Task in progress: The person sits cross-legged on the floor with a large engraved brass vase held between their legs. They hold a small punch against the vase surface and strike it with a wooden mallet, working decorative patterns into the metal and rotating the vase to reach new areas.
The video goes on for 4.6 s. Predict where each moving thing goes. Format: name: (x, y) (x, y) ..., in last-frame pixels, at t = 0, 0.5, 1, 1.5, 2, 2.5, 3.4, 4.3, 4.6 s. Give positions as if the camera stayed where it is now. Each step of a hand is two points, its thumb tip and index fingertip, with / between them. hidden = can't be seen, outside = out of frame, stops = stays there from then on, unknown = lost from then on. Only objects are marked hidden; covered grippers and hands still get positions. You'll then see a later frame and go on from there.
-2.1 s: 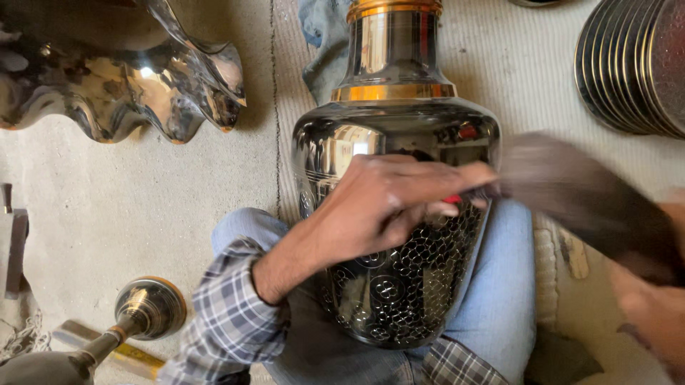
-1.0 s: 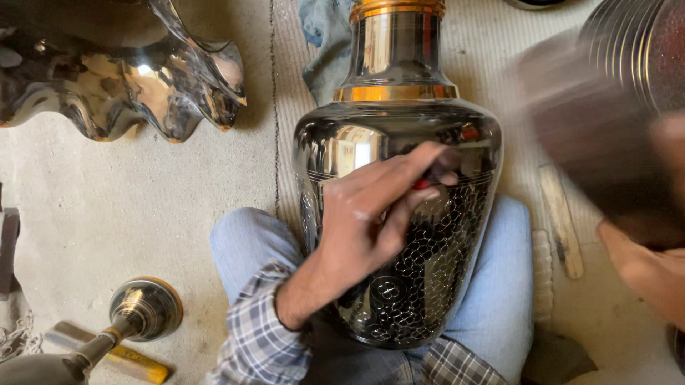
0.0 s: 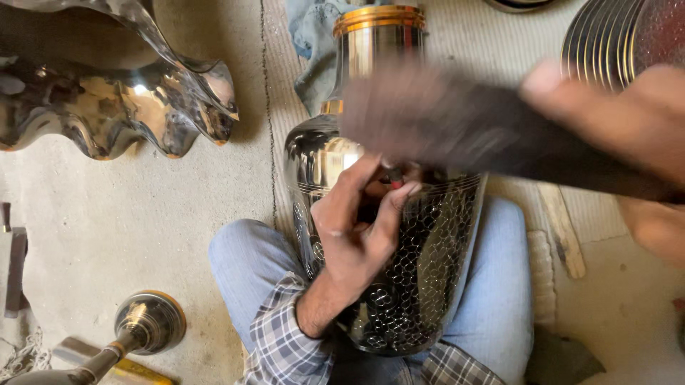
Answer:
small metal punch with red band: (394, 179) (422, 165) (483, 200) (470, 185) (426, 171) (394, 181) (446, 185) (476, 216) (462, 184)
dark wooden mallet: (514, 134) (556, 129) (606, 208) (641, 203) (566, 136) (516, 157) (533, 179) (578, 239) (562, 198)
left hand: (402, 189)/(392, 170) (422, 185)/(421, 143) (452, 209)/(500, 190) (422, 193)/(489, 172) (416, 187)/(423, 146) (406, 191)/(392, 151) (415, 201)/(455, 162) (422, 209)/(493, 207) (417, 190)/(458, 174)
right hand: (599, 197)/(558, 122) (614, 187)/(589, 119) (582, 257)/(622, 218) (571, 247)/(601, 221) (584, 219)/(575, 145) (577, 197)/(555, 116) (576, 239)/(599, 159) (540, 273)/(572, 253) (555, 244)/(594, 189)

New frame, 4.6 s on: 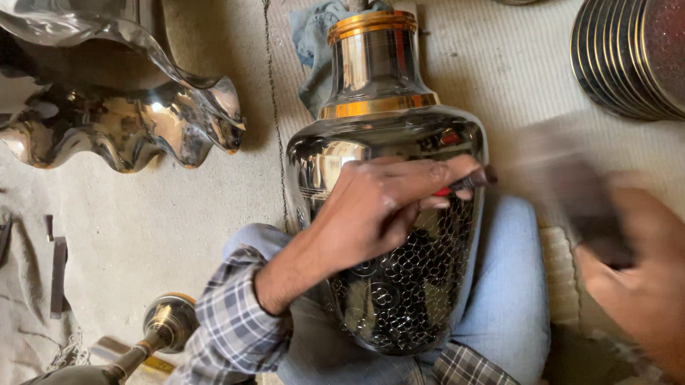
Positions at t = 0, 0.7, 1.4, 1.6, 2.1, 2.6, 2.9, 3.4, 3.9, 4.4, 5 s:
small metal punch with red band: (466, 182) (389, 186) (409, 175) (415, 171) (468, 183) (464, 175) (466, 179) (437, 166) (414, 160) (413, 168) (448, 142)
dark wooden mallet: (578, 192) (520, 121) (483, 154) (516, 133) (627, 154) (601, 194) (649, 169) (676, 135) (625, 94) (520, 140) (641, 290)
left hand: (421, 190)/(461, 172) (401, 189)/(383, 165) (401, 188)/(380, 172) (418, 182)/(410, 145) (429, 199)/(473, 163) (440, 188)/(481, 157) (429, 192)/(475, 164) (414, 191)/(444, 136) (419, 183)/(414, 133) (415, 182)/(416, 142) outside
right hand: (573, 241)/(611, 182) (578, 199)/(527, 164) (585, 209)/(527, 125) (595, 200)/(570, 94) (581, 239)/(609, 171) (567, 246)/(606, 210) (582, 233)/(612, 194) (592, 204)/(617, 190) (611, 189)/(632, 121) (605, 188)/(562, 105) (551, 270)/(575, 271)

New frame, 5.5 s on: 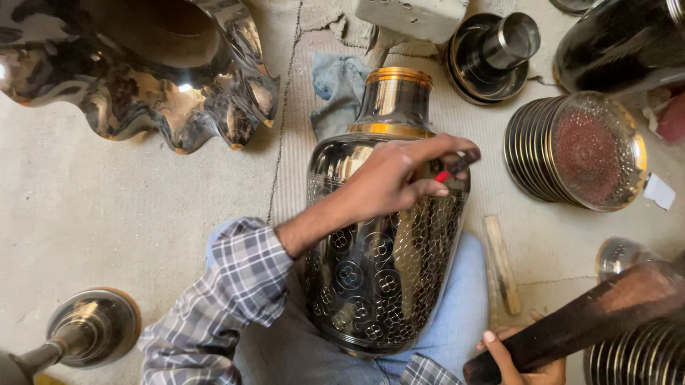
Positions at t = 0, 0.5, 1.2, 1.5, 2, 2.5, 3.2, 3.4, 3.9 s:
small metal punch with red band: (457, 166) (478, 194) (477, 216) (473, 233) (471, 227) (456, 196) (375, 178) (377, 175) (449, 195)
dark wooden mallet: (583, 321) (602, 310) (569, 265) (523, 271) (576, 276) (535, 228) (471, 138) (459, 152) (609, 243)
left hand: (447, 194)/(472, 150) (458, 211)/(505, 181) (450, 224)/(510, 208) (441, 232)/(502, 233) (440, 225)/(502, 224) (434, 208)/(474, 177) (392, 188)/(376, 148) (397, 190)/(376, 146) (430, 207)/(460, 180)
right hand: (488, 336)/(513, 325) (547, 311)/(651, 310) (509, 295)/(573, 268) (494, 296)/(545, 283) (504, 289)/(587, 279) (534, 270)/(584, 223) (544, 188)/(495, 114) (552, 184)/(491, 124) (556, 268)/(579, 250)

